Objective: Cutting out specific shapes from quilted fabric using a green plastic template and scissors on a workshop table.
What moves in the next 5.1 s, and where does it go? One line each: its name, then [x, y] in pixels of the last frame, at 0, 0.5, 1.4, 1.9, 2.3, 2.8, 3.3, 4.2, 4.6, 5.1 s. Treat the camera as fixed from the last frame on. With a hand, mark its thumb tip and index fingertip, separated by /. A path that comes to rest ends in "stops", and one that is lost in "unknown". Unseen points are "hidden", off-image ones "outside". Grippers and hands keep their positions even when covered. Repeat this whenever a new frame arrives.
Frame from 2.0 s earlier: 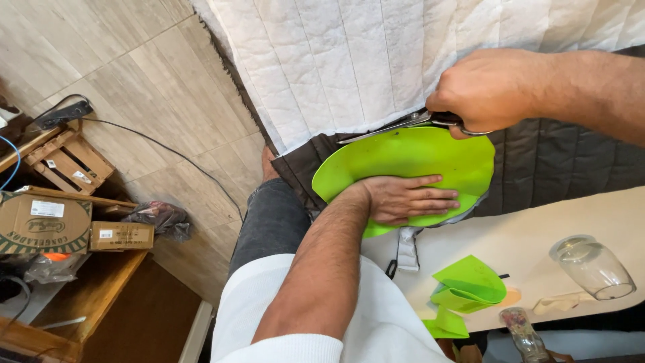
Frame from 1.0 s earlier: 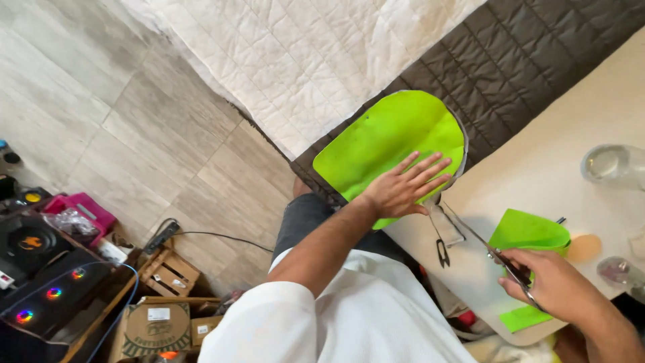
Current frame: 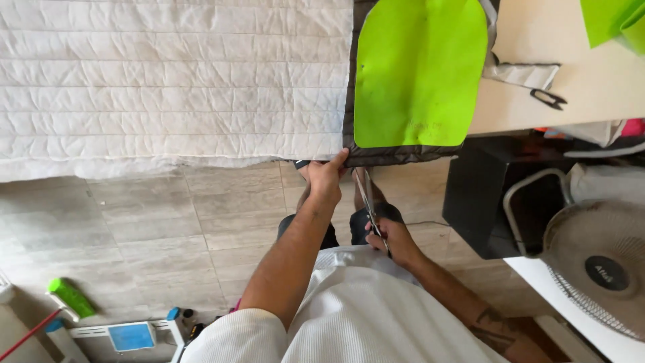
large metal scissors: [372, 217] [352, 185] [350, 177] [350, 172] [351, 169] [351, 152] [352, 152] [351, 138] [351, 127] [352, 125]
large white and brown quilted fabric sheet: [186, 76] [186, 69] [191, 79] [193, 82] [195, 85] [194, 84] [194, 86] [188, 78] stops
left hand: [350, 142]/[337, 152] [359, 148]/[348, 160] [355, 150]/[344, 159] [355, 151]/[344, 160] [352, 151]/[342, 158] [353, 153]/[344, 159] [356, 149]/[341, 160] stops
right hand: [368, 238]/[366, 233] [342, 205]/[347, 199] [342, 197]/[343, 195] [345, 183]/[349, 187] [341, 180]/[349, 193] [339, 172]/[348, 180] [342, 172]/[349, 180] [339, 157]/[345, 163] [340, 148]/[346, 155] [339, 145]/[347, 152]

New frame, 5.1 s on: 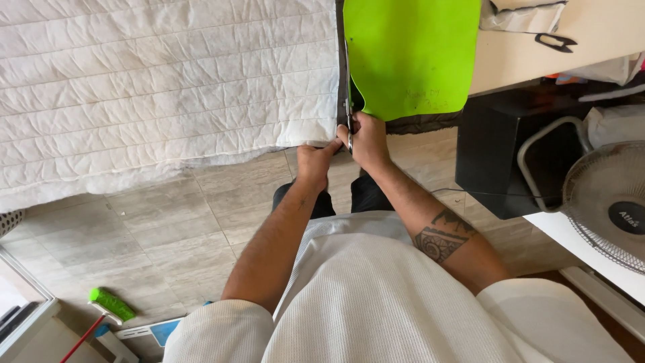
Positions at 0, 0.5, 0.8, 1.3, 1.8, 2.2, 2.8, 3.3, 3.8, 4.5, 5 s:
large metal scissors: [349, 105] [352, 103] [367, 173] [444, 193] [508, 179] [526, 153] [539, 147] [539, 125] [444, 124] [375, 153] [363, 156]
green template pinned to quilted fabric piece: [411, 48] [411, 48] [411, 48] [456, 38] [481, 46] [524, 31] [485, 40] [569, 91] [206, 122] [222, 88] [247, 71]
large white and brown quilted fabric sheet: [175, 81] [176, 82] [172, 80] [103, 86] stops
left hand: [347, 133]/[339, 145] [347, 133]/[340, 141] [327, 132]/[320, 134] [366, 88]/[339, 68] [389, 90]/[369, 85] [399, 93]/[375, 81] [399, 51]/[361, 54] [435, 104]/[415, 91] [222, 151]/[215, 155] [320, 141]/[314, 122] [309, 114]/[315, 90]
right hand: [338, 128]/[347, 133] [341, 128]/[347, 131] [363, 192]/[365, 186] [431, 213]/[431, 203] [493, 198]/[491, 189] [512, 173]/[511, 164] [525, 171]/[524, 162] [523, 152]/[519, 143] [435, 152]/[431, 143] [370, 177]/[368, 172] [362, 182]/[358, 175]

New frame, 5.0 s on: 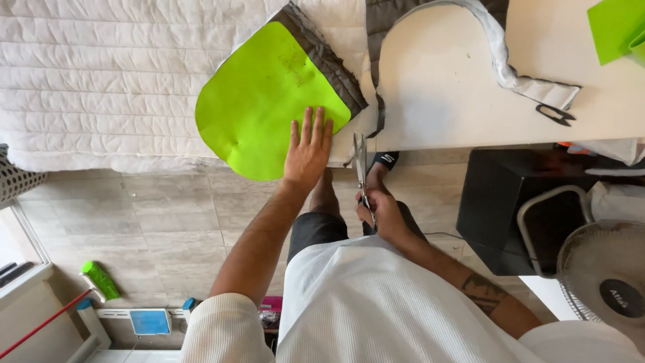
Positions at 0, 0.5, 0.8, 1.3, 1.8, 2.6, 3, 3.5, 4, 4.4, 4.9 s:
large metal scissors: [363, 187] [337, 166] [338, 149] [338, 135] [340, 132] [346, 137] [359, 150] [359, 150] [361, 148] [370, 151] [364, 167]
green template pinned to quilted fabric piece: [272, 99] [268, 97] [271, 95] [271, 95] [271, 97] [272, 99] [276, 102] [275, 106] [276, 110] [275, 112] [276, 115]
left hand: [321, 140]/[331, 120] [316, 139]/[327, 117] [323, 132]/[335, 107] [329, 129]/[341, 100] [331, 132]/[344, 103] [328, 134]/[348, 106] [326, 139]/[351, 114] [332, 143]/[351, 121] [330, 143]/[351, 121] [331, 149]/[351, 129] [356, 195]/[343, 186]
right hand: [358, 210]/[355, 202] [329, 187]/[328, 178] [324, 167]/[325, 155] [325, 152]/[326, 148] [319, 143]/[331, 148] [338, 158]/[336, 156] [352, 167]/[350, 166] [349, 171]/[350, 167] [355, 170]/[355, 168] [376, 180]/[373, 178] [356, 190]/[360, 192]

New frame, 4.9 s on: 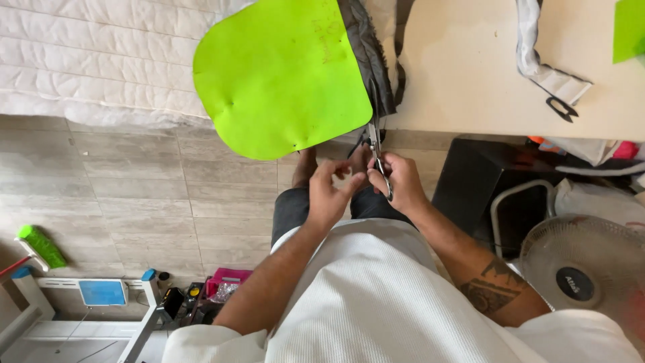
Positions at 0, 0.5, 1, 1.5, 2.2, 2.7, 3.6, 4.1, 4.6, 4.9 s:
large metal scissors: [377, 147] [384, 159] [382, 152] [380, 153] [379, 147] [381, 149] [388, 145] [395, 143] [427, 152] [534, 154]
green template pinned to quilted fabric piece: [282, 77] [286, 82] [290, 88] [289, 92] [292, 93] [293, 93] [304, 97] [319, 106] [340, 131] [383, 133]
left hand: [364, 176]/[349, 165] [366, 125]/[358, 124] [373, 136]/[360, 135] [370, 135]/[355, 133] [372, 140]/[351, 136] [371, 139]/[351, 137] [384, 156]/[362, 144] [354, 73]/outside [388, 95]/[387, 53] [563, 86]/[532, 35]
right hand: [366, 171]/[369, 174] [374, 182]/[381, 186] [374, 177]/[382, 183] [374, 177]/[381, 182] [368, 169]/[379, 177] [374, 173]/[379, 178] [377, 164]/[387, 174] [389, 165]/[393, 160] [429, 183]/[429, 150] [516, 183]/[506, 151]

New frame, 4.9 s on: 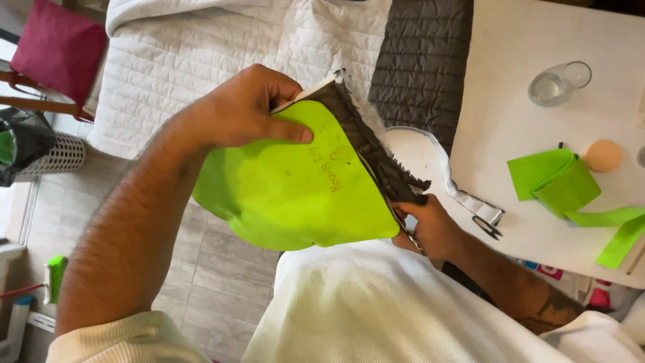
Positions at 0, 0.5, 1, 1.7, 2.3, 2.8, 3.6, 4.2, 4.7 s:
large metal scissors: [397, 217] [401, 202] [398, 181] [400, 175] [399, 171] [400, 164] [406, 155] [406, 153] [403, 151]
green template pinned to quilted fabric piece: [297, 176] [291, 185] [296, 165] [304, 162] [308, 178] [313, 172] [324, 173] [331, 163] [331, 166]
left hand: [308, 142]/[306, 131] [298, 142]/[285, 134] [305, 122]/[296, 115] [314, 127]/[302, 117] [320, 143]/[309, 133] [324, 143]/[301, 132] [342, 143]/[315, 130] [360, 114]/[311, 118] [359, 119]/[327, 122]
right hand: [388, 234]/[382, 213] [398, 228]/[389, 213] [384, 211]/[375, 174] [393, 196]/[401, 190] [385, 198]/[389, 168] [386, 193]/[389, 168] [391, 188]/[415, 170] [390, 187]/[396, 172] [386, 185]/[398, 170]

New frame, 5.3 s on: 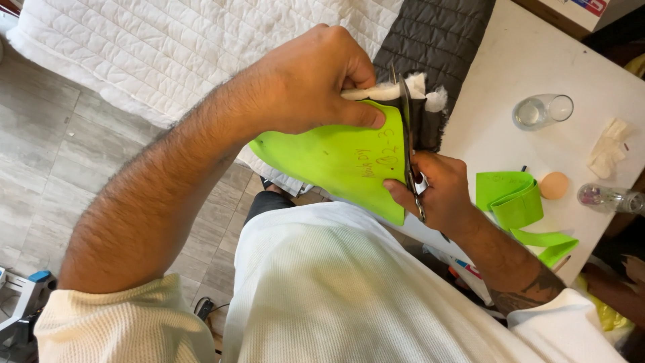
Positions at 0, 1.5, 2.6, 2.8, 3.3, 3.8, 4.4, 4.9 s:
large metal scissors: [408, 151] [424, 160] [457, 157] [483, 143] [445, 140] [461, 72] [451, 160] [414, 163]
green template pinned to quilted fabric piece: [338, 156] [341, 167] [332, 171] [326, 160] [356, 142] [370, 131] [312, 78] [314, 79]
left hand: [375, 120]/[341, 108] [373, 140]/[366, 135] [365, 145]/[342, 129] [359, 134]/[345, 128] [358, 132]/[370, 117] [378, 103]/[383, 83] [265, 186]/[268, 187] [295, 135]/[280, 137]
right hand: [389, 182]/[407, 173] [421, 183]/[434, 177] [467, 175]/[465, 163] [474, 162]/[474, 146] [402, 179]/[417, 133] [397, 98]/[429, 66] [421, 169]/[436, 160] [386, 179]/[398, 166]

